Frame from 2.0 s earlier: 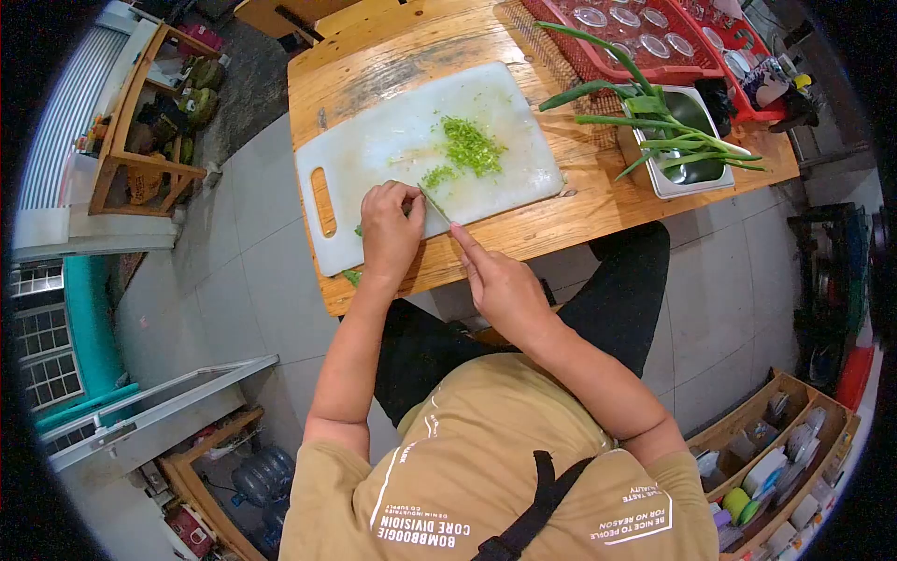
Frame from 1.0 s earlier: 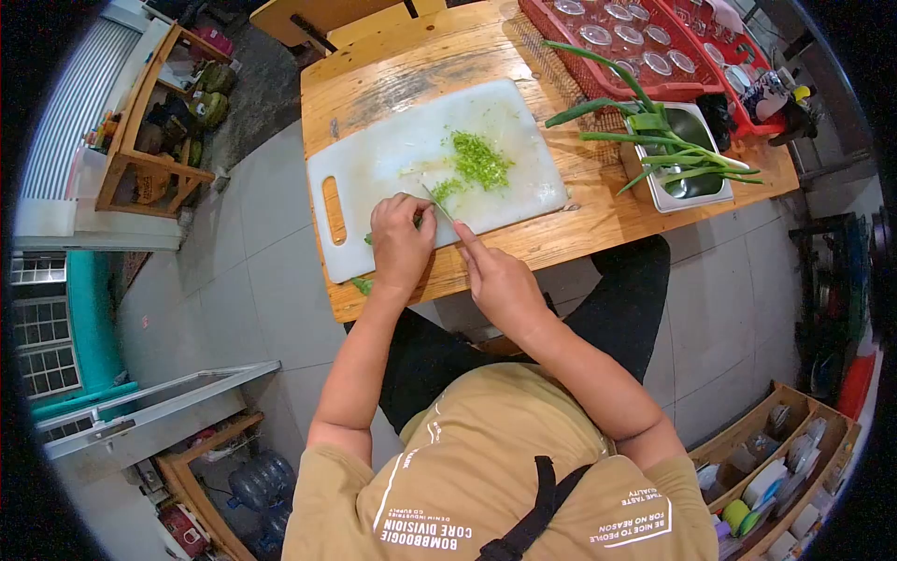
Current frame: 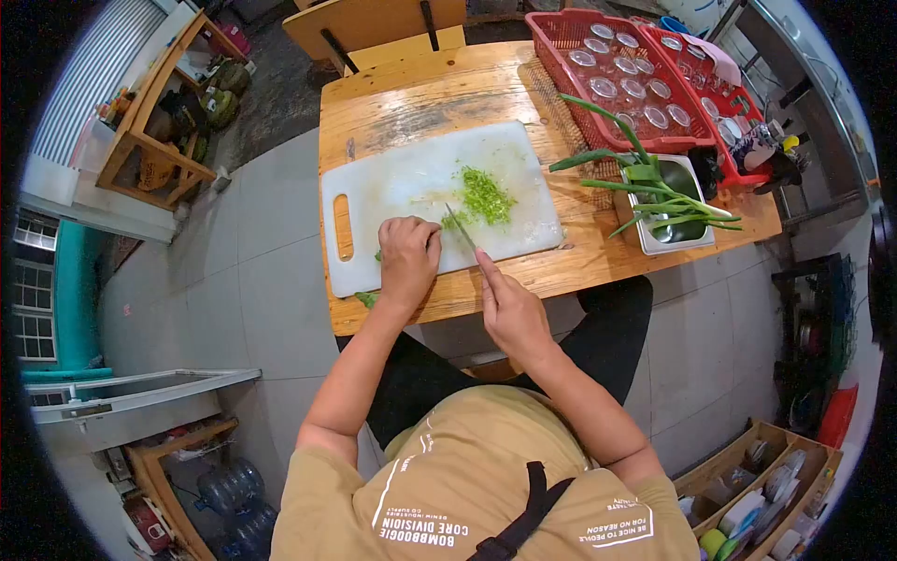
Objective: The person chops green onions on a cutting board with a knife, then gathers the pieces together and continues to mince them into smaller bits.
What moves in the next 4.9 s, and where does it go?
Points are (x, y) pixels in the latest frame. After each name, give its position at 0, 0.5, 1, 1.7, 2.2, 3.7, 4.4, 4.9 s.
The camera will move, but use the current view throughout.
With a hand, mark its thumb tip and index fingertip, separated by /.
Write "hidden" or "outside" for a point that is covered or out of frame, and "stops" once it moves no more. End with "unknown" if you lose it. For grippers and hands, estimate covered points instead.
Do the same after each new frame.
small kitchen knife: (467, 237) (465, 256) (454, 254) stops

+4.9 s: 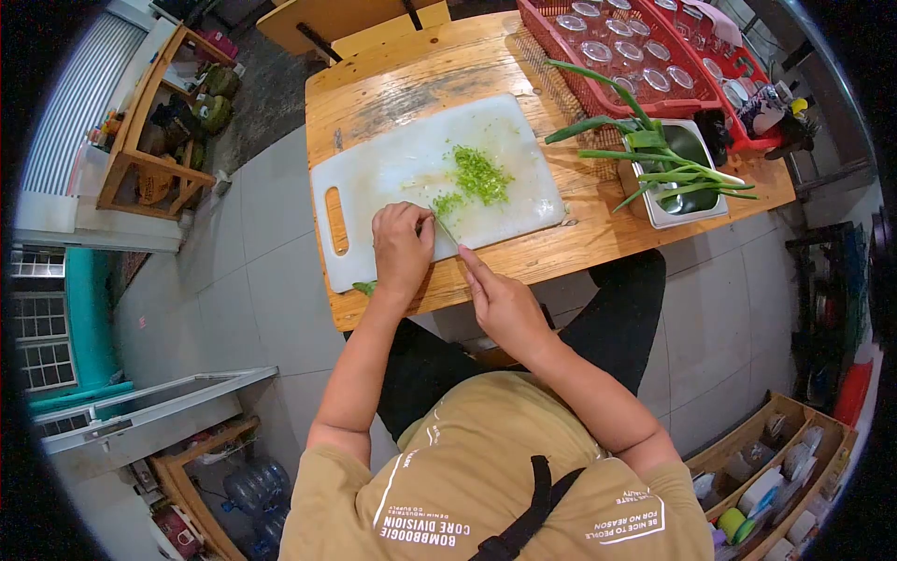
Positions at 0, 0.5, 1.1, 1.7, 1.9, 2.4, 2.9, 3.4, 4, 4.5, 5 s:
right hand: (470, 277)/(462, 244) (471, 276)/(465, 243) (464, 265)/(457, 232) (472, 276)/(464, 244) (465, 273)/(457, 237) (474, 274)/(468, 241) (464, 273)/(458, 241) (468, 280)/(462, 242) (467, 275)/(462, 240) (459, 259)/(453, 225) (462, 264)/(457, 230)

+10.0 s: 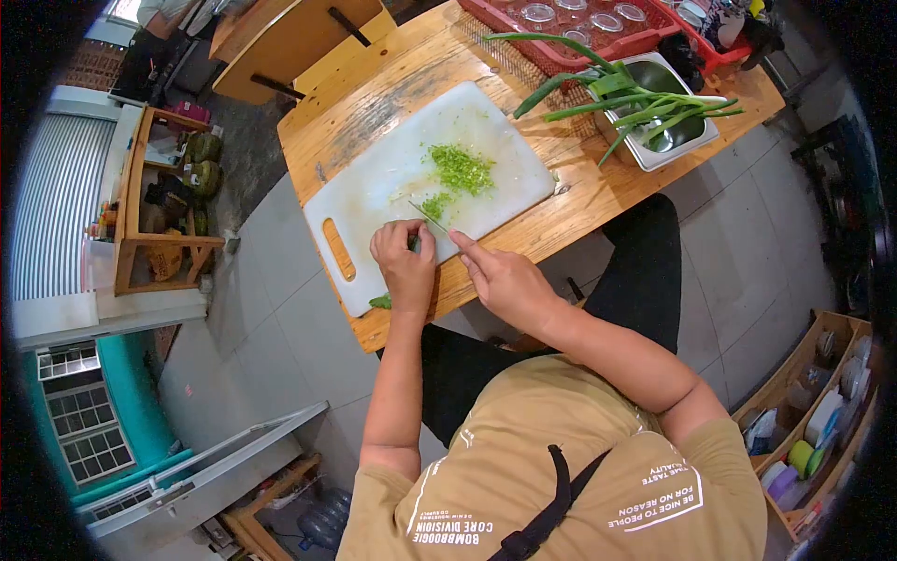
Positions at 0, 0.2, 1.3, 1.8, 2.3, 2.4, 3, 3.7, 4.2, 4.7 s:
small kitchen knife: (437, 224) (436, 227) (442, 224) (446, 215) (456, 210) (453, 210) (446, 219) (461, 199) (457, 201) (450, 211)
right hand: (467, 259)/(453, 226) (466, 265)/(453, 234) (470, 256)/(457, 224) (473, 251)/(461, 218) (480, 246)/(470, 214) (479, 246)/(467, 214) (474, 253)/(461, 220) (483, 231)/(472, 202) (482, 231)/(472, 204) (474, 243)/(464, 214)

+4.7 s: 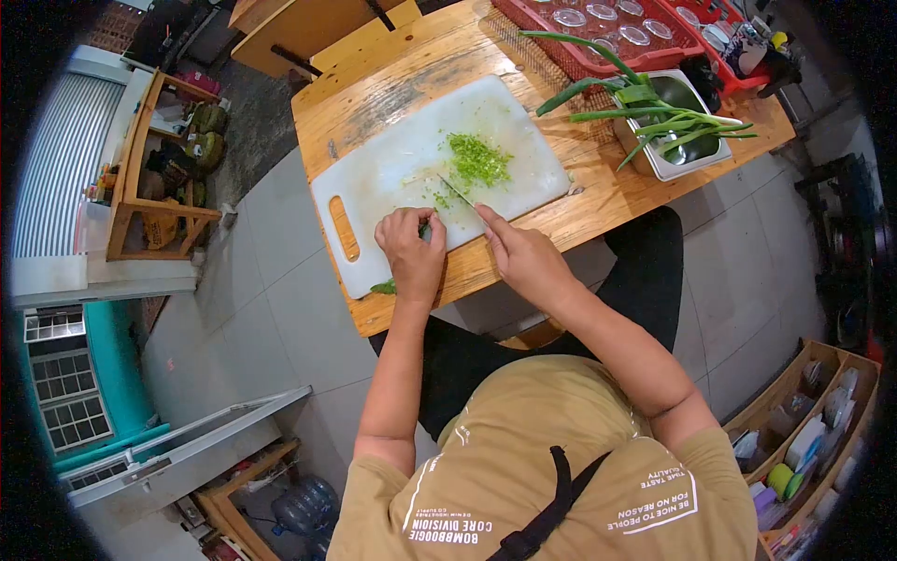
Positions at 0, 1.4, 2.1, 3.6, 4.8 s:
small kitchen knife: (465, 199) (451, 207) (468, 186) (479, 175) (495, 210)
bunch of trimmed green onion stalks: (408, 250) (408, 251) (408, 250) (410, 250) (410, 212)
left hand: (435, 213)/(429, 212) (434, 214)/(429, 212) (434, 214)/(429, 213) (437, 214)/(432, 211) (439, 185)/(443, 169)
right hand: (487, 233)/(479, 204) (478, 240)/(467, 208) (491, 220)/(483, 189) (499, 205)/(491, 182) (518, 239)/(511, 215)

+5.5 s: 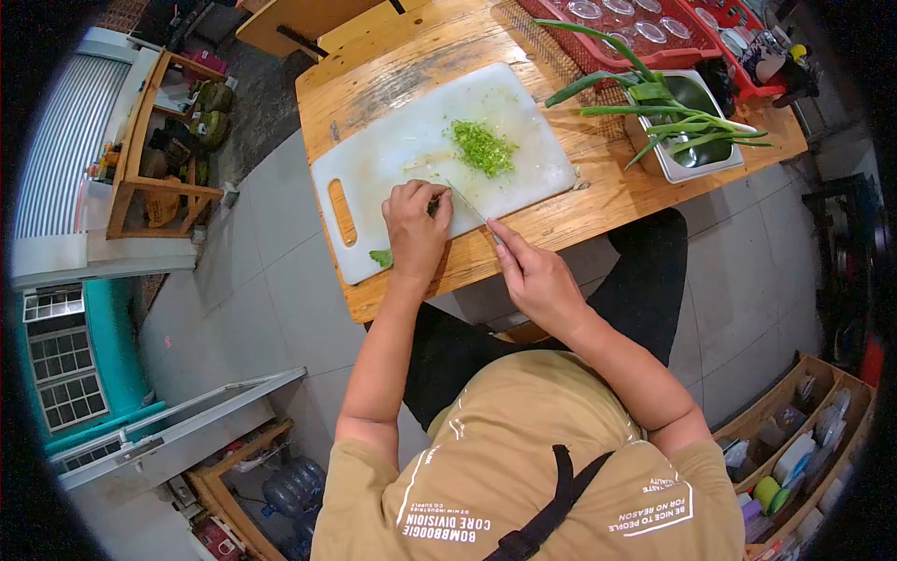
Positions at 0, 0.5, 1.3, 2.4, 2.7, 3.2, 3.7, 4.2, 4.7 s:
small kitchen knife: (476, 212) (476, 211) (467, 208) (467, 213) (460, 202) (458, 204) (462, 213) stops
right hand: (499, 247)/(491, 219) (499, 248)/(491, 219) (485, 237)/(478, 212) (489, 245)/(481, 219) (482, 235)/(474, 209) (482, 237)/(472, 210) (484, 247)/(476, 219) stops

